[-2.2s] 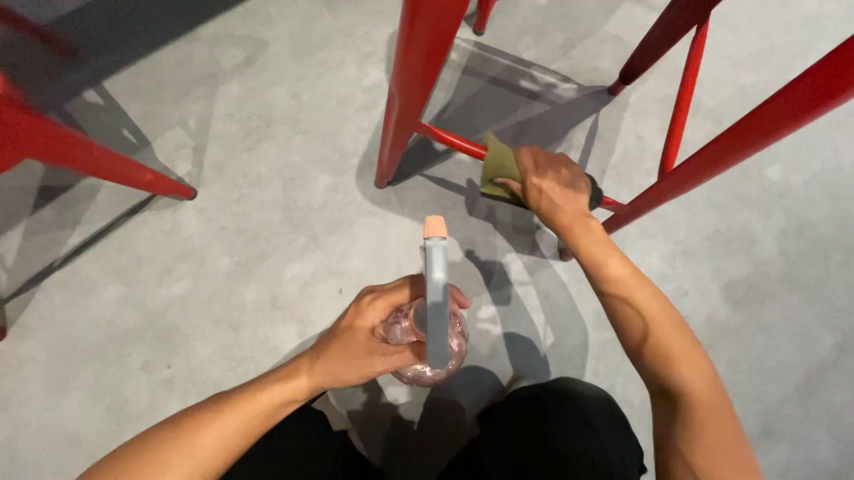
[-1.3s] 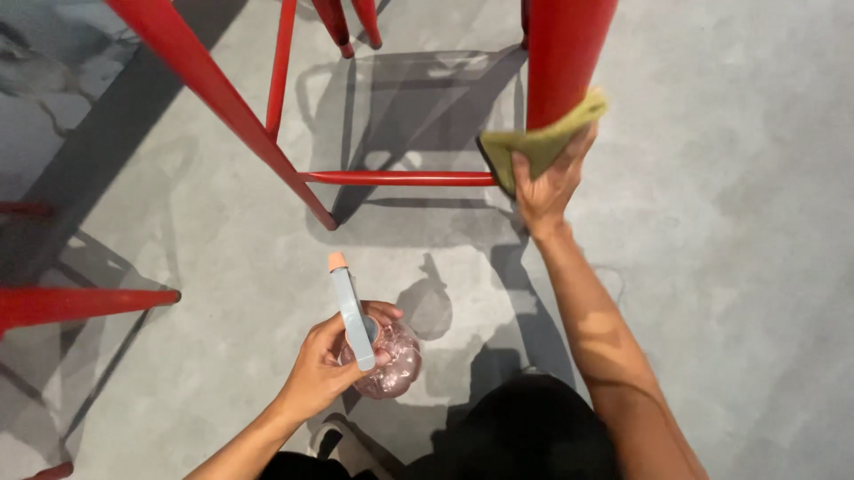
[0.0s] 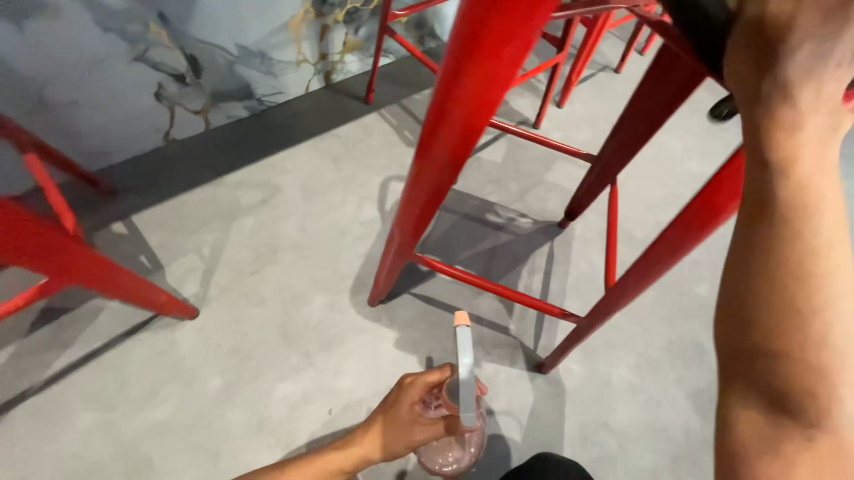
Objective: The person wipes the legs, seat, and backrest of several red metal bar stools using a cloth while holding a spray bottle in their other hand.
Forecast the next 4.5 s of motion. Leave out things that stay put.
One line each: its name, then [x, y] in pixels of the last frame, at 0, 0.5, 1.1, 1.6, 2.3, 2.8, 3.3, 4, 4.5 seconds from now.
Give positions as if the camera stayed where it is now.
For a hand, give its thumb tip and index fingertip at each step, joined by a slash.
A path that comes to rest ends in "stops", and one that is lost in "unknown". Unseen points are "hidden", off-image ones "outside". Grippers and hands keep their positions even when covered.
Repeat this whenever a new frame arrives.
pink spray bottle with grey trigger head: [455, 424] [380, 422] [332, 415] [370, 393] [381, 393] [373, 398] [371, 404] [415, 397] [438, 395]
olive green cloth with dark edge: [558, 221] [489, 104] [402, 258] [465, 278] [471, 279] [501, 292] [424, 258] [602, 326] [656, 212]
left hand: [470, 430]/[479, 389] [394, 431]/[403, 385] [341, 433]/[357, 378] [384, 414]/[398, 370] [390, 405]/[397, 370] [386, 417]/[395, 379] [382, 425]/[391, 384] [424, 409]/[431, 380] [445, 405]/[441, 389]

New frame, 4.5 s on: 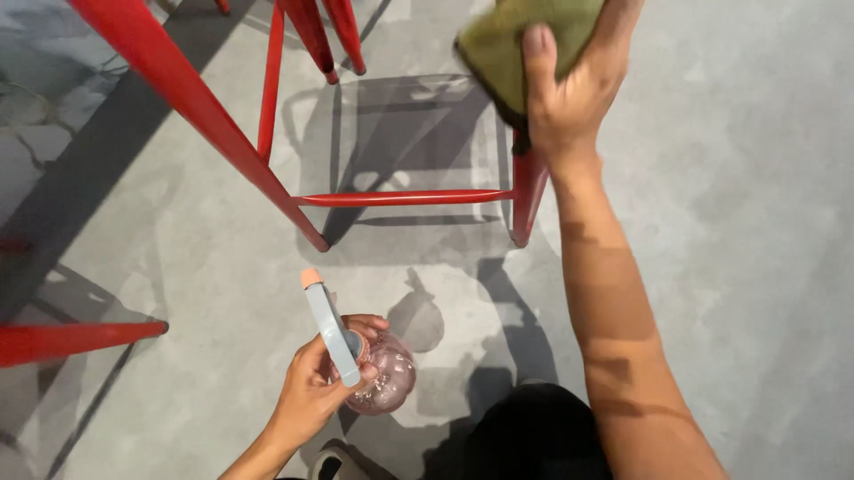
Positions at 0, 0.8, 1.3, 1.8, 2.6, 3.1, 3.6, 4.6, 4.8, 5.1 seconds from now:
pink spray bottle with grey trigger head: [364, 363] [379, 365] [345, 391] [285, 392] outside hidden hidden hidden outside outside
olive green cloth with dark edge: [523, 47] [540, 200] [540, 170] [556, 99] outside outside outside outside outside outside
left hand: [376, 369]/[365, 355] [389, 378]/[382, 358] [358, 399]/[360, 368] [312, 428]/[303, 364] unknown
right hand: [546, 28]/outside [529, 207]/[556, 187] [534, 176]/[561, 150] unknown

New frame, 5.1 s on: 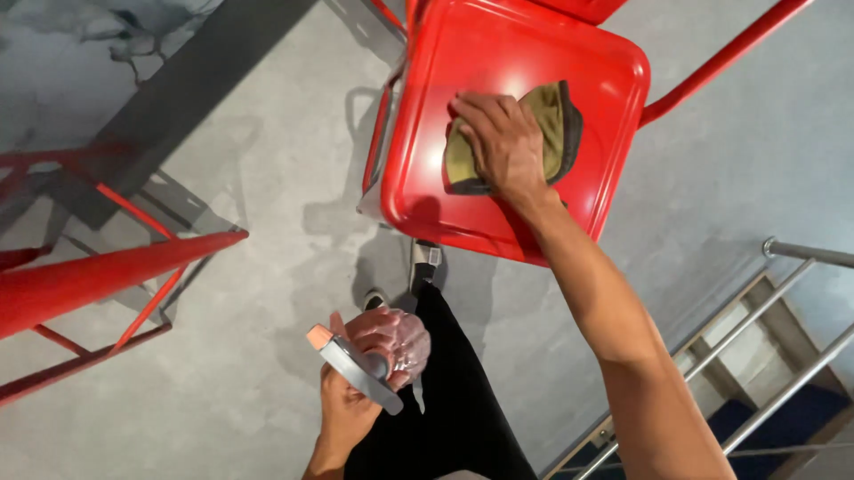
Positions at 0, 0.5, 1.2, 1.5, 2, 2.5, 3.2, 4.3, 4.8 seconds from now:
pink spray bottle with grey trigger head: [379, 357] [424, 321] [435, 315] [433, 313] [437, 309] [498, 265] [485, 284] [515, 269] [485, 279]
olive green cloth with dark edge: [520, 136] [504, 120] [530, 148] [544, 165] [562, 159] [677, 70] outside [600, 133] [541, 136]
left hand: [408, 375]/[384, 355] [448, 343]/[430, 324] [460, 336]/[440, 310] [456, 332]/[440, 309] [461, 330]/[447, 298] [520, 295]/[481, 223] [509, 298]/[489, 276] [540, 284]/[521, 259] [508, 302]/[492, 271]
right hand: [475, 124]/[473, 99] [446, 134]/[465, 82] [491, 148]/[497, 113] [503, 170]/[514, 136] [562, 142]/[592, 130] [657, 90]/[725, 61] outside [577, 157]/[579, 116] [515, 165]/[520, 126]

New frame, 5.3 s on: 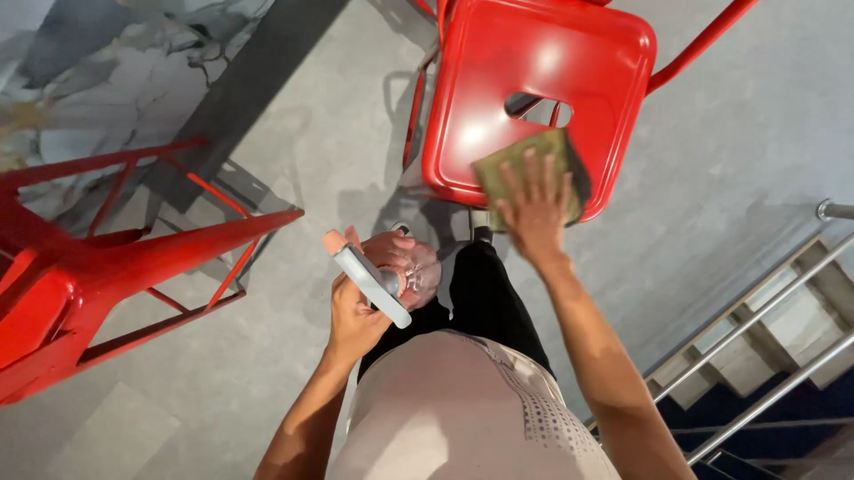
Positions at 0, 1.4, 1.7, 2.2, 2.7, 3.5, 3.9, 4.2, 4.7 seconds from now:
pink spray bottle with grey trigger head: [394, 277] [365, 302] [365, 302] [374, 315] [403, 294] [389, 304] [400, 311] [412, 313] [467, 337]
olive green cloth with dark edge: [531, 177] [439, 85] [563, 84] [457, 39] [578, 82] [631, 34] [514, 158] [463, 222] [462, 107]
red metal bar stool with backrest: [539, 107] [539, 107] [539, 107] [539, 107] [539, 107] outside [454, 73] [399, 131] [311, 254]
left hand: [419, 294]/[400, 271] [392, 306]/[369, 295] [388, 309]/[323, 269] [398, 322]/[355, 296] [424, 302]/[400, 286] [416, 310]/[388, 291] [425, 316]/[363, 281] [436, 320]/[411, 305] [482, 346]/[469, 310]
right hand: [506, 203]/[513, 165] [428, 127]/[412, 100] [533, 115]/[524, 82] [432, 87]/[421, 46] [543, 111]/[577, 65] [635, 32]/[605, 23] [524, 144]/[495, 133] [479, 202]/[458, 211] [476, 151]/[460, 130]

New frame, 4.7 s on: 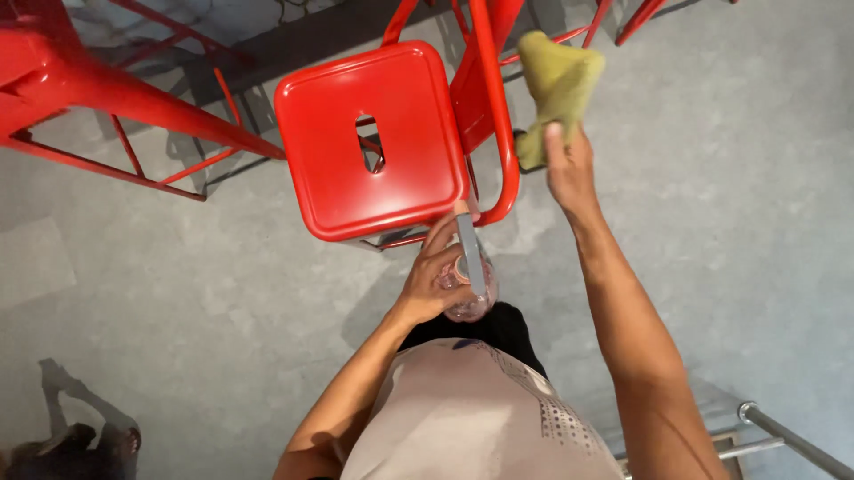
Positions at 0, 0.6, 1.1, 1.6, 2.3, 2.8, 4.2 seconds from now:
pink spray bottle with grey trigger head: [468, 280] [491, 327] [416, 356] [351, 316] [336, 437] [357, 394] [227, 162]
olive green cloth with dark edge: [555, 91] [416, 120] [409, 130] [445, 129] [453, 267] [468, 228] [412, 37]
red metal bar stool with backrest: [374, 143] [262, 250] [200, 260] [243, 190] [201, 292] [225, 257] outside
left hand: [477, 293]/[482, 257] [489, 349]/[489, 318] [429, 381]/[427, 345] [366, 327]/[363, 295] [352, 435]/[362, 393] [377, 389]/[373, 337] [244, 136]/[245, 86]
right hand: [549, 130]/[539, 112] [415, 130]/[434, 98] [403, 136]/[449, 108] [437, 123]/[486, 113] [474, 299]/[456, 248] [493, 248]/[451, 208] [425, 53]/[410, 0]

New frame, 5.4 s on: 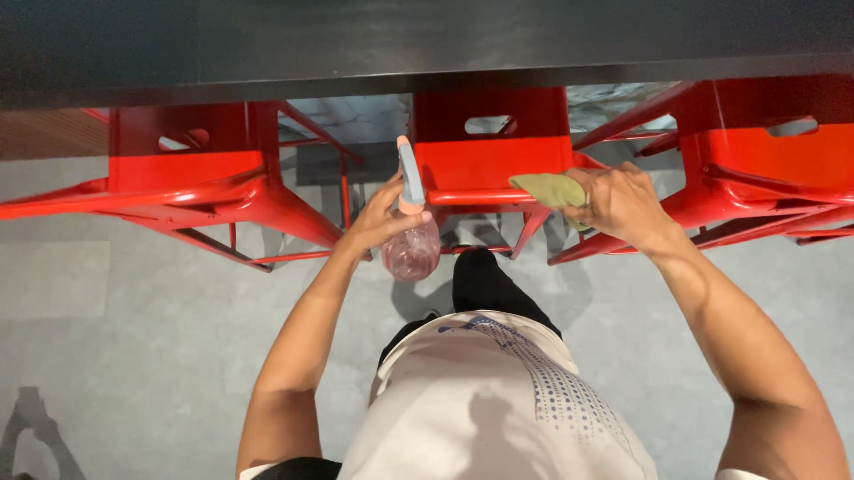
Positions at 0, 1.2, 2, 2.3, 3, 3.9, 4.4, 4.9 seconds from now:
pink spray bottle with grey trigger head: [411, 232] [389, 357] [442, 297] [453, 296] [436, 287] [403, 309] [400, 315] [394, 315]
olive green cloth with dark edge: [555, 192] [507, 159] [606, 180] [606, 182] [693, 196] [532, 189] [528, 192] [550, 186]
red metal bar stool with backrest: [491, 140] [519, 138] stops
left hand: [425, 219]/[425, 190] [406, 363]/[398, 344] [461, 316]/[454, 298] [474, 317]/[463, 298] [460, 301]/[448, 284] [428, 319]/[414, 304] [427, 326]/[413, 305] [419, 328]/[407, 308]
right hand: [565, 210]/[569, 181] [503, 183]/[500, 139] [576, 200]/[590, 174] [609, 187]/[609, 186] [693, 213]/[678, 193] [520, 207]/[524, 180] [513, 212]/[520, 181] [530, 209]/[542, 180]

